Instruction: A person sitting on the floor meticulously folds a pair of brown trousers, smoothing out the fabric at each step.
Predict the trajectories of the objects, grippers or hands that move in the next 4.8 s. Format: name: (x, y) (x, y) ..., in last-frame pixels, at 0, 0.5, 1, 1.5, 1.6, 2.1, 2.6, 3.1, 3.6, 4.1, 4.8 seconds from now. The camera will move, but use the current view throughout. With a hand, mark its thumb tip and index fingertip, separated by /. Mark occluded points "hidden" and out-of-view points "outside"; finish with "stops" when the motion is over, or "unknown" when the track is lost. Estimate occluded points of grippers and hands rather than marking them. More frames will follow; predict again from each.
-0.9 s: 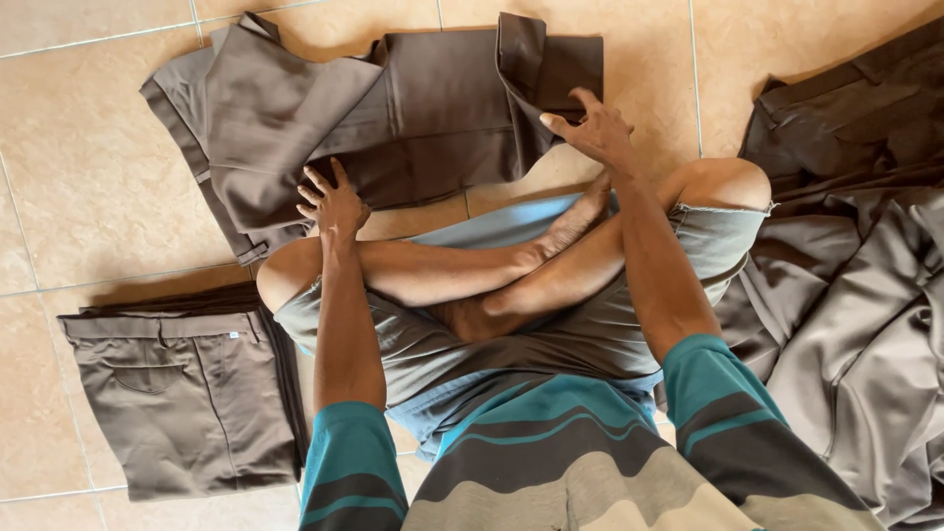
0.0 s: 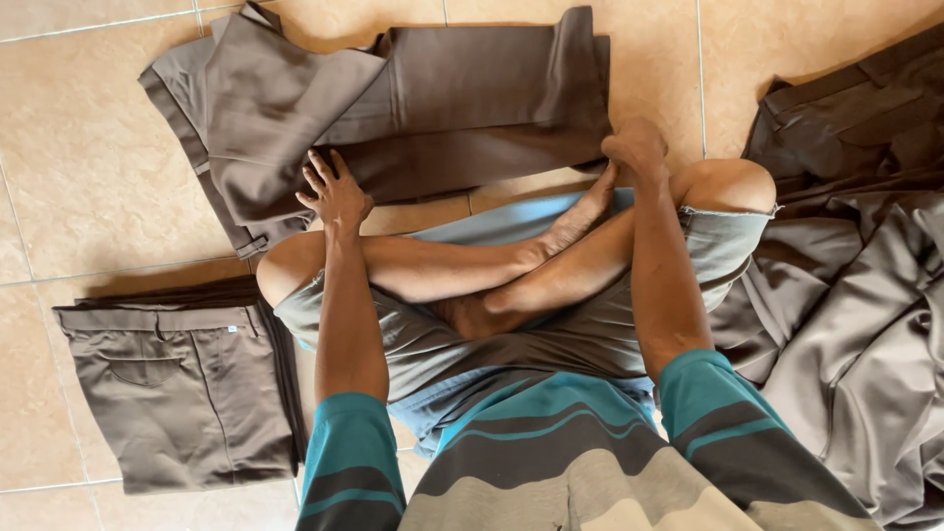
brown trousers: (383, 121) (383, 119) (390, 117) (398, 127) (394, 127) (398, 124) (404, 126) (414, 128) (399, 123) (369, 126) (412, 117)
left hand: (356, 194)/(332, 152) (357, 195)/(333, 151) (366, 185)/(350, 145) (416, 193)/(420, 193) (414, 192)/(421, 193) (420, 193)/(429, 194) (431, 194)/(441, 189) (443, 186)/(447, 188) (443, 197)/(459, 168) (452, 203)/(460, 178) (446, 198)/(439, 175)
right hand: (611, 139)/(620, 137) (595, 112)/(610, 115) (616, 103)/(623, 89) (614, 105)/(624, 117) (616, 107)/(631, 115) (625, 121)/(632, 115) (613, 102)/(628, 94) (629, 100)/(635, 110) (592, 84)/(591, 78) (518, 114)/(532, 121) (589, 119)/(616, 98)

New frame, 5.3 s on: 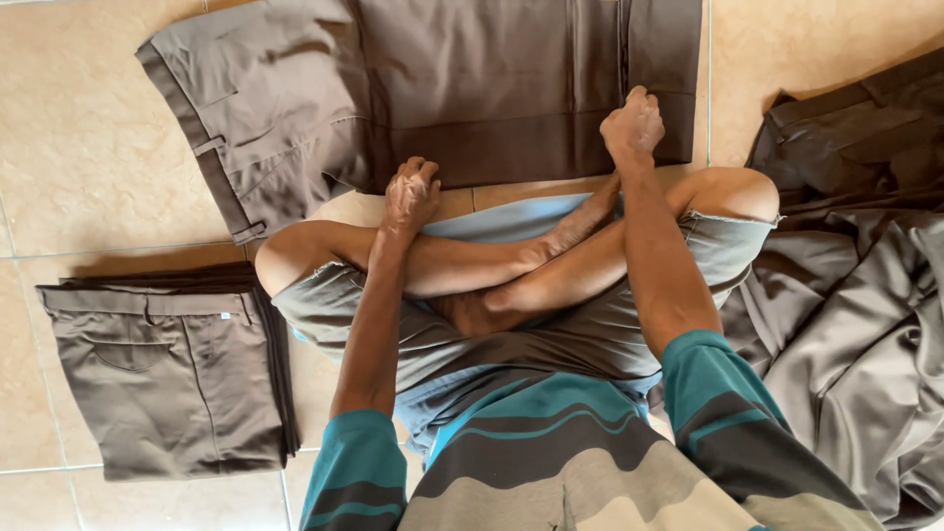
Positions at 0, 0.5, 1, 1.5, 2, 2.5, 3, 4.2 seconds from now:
brown trousers: (416, 100) (398, 108) (365, 109) (426, 107) (436, 104) (436, 104) (440, 114) (493, 104)
left hand: (435, 185)/(434, 173) (427, 155)/(430, 158) (394, 166)/(375, 161) (429, 178)/(422, 172) (457, 131)/(448, 123) (456, 140)/(447, 134) (450, 133)/(452, 143) (501, 141)/(496, 126)
right hand: (625, 116)/(631, 106) (534, 116)/(535, 88) (570, 103)/(585, 108) (630, 105)/(647, 105) (627, 110)/(651, 105) (620, 101)/(621, 58) (631, 99)/(653, 107) (694, 8)/(707, 5)

